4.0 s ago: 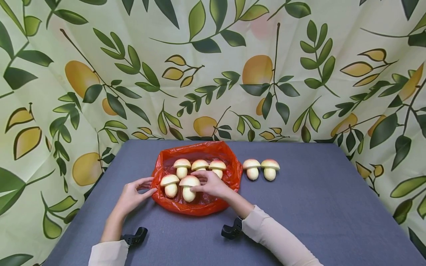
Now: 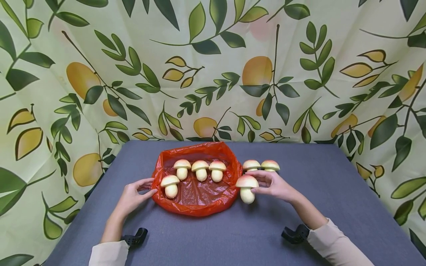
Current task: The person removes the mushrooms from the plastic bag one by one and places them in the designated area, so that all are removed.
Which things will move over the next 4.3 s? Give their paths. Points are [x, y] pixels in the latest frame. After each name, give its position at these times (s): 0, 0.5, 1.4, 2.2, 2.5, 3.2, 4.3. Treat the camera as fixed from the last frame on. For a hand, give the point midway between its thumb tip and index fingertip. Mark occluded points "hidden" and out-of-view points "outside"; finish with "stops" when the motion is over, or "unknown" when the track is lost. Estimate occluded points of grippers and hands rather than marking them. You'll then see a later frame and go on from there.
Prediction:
red-capped toy mushroom: [247, 188] [254, 183] [266, 177] [279, 173] [283, 173] [291, 173] [290, 171]
right hand: [251, 184] [258, 180] [271, 172] [284, 169] [288, 169] [295, 169] [295, 167]

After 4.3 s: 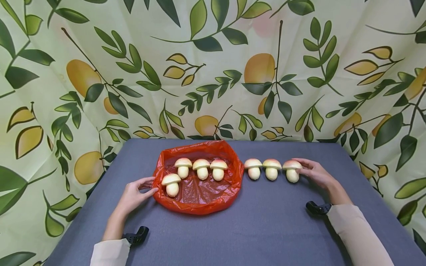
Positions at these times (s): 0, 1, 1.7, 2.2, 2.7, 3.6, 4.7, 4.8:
right hand: [297, 166] [297, 165] [302, 163] [303, 163] [293, 168] [270, 179] [233, 186] [231, 186]

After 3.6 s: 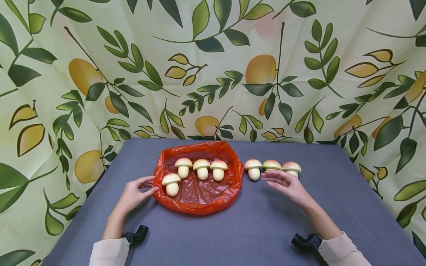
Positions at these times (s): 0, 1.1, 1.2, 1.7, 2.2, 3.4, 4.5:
right hand: [270, 180] [234, 186] [232, 186] [218, 189] [206, 192] [181, 185] [173, 179]

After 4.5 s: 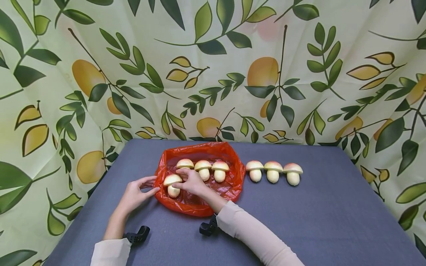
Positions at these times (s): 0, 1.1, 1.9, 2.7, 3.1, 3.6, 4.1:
red-capped toy mushroom: [173, 185] [174, 188] [178, 185] [183, 186] [188, 185] [197, 187] [208, 186]
right hand: [174, 180] [177, 186] [182, 183] [188, 183] [194, 181] [204, 183] [215, 183]

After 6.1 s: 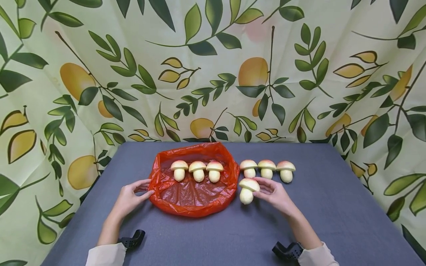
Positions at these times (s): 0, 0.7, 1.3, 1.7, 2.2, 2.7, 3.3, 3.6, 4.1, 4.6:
right hand: [256, 188] [259, 187] [259, 188] [257, 192] [257, 189] [260, 186] [262, 181] [253, 182] [240, 182] [229, 181]

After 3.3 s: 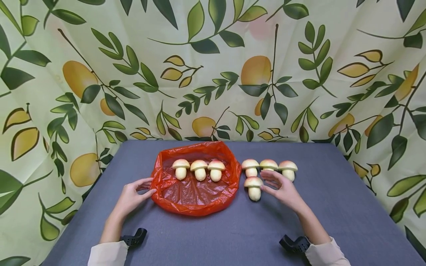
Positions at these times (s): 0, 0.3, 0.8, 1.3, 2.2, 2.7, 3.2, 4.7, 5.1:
right hand: [263, 181] [255, 182] [242, 181] [230, 180] [218, 170] [215, 165] [215, 164] [214, 169] [214, 168]

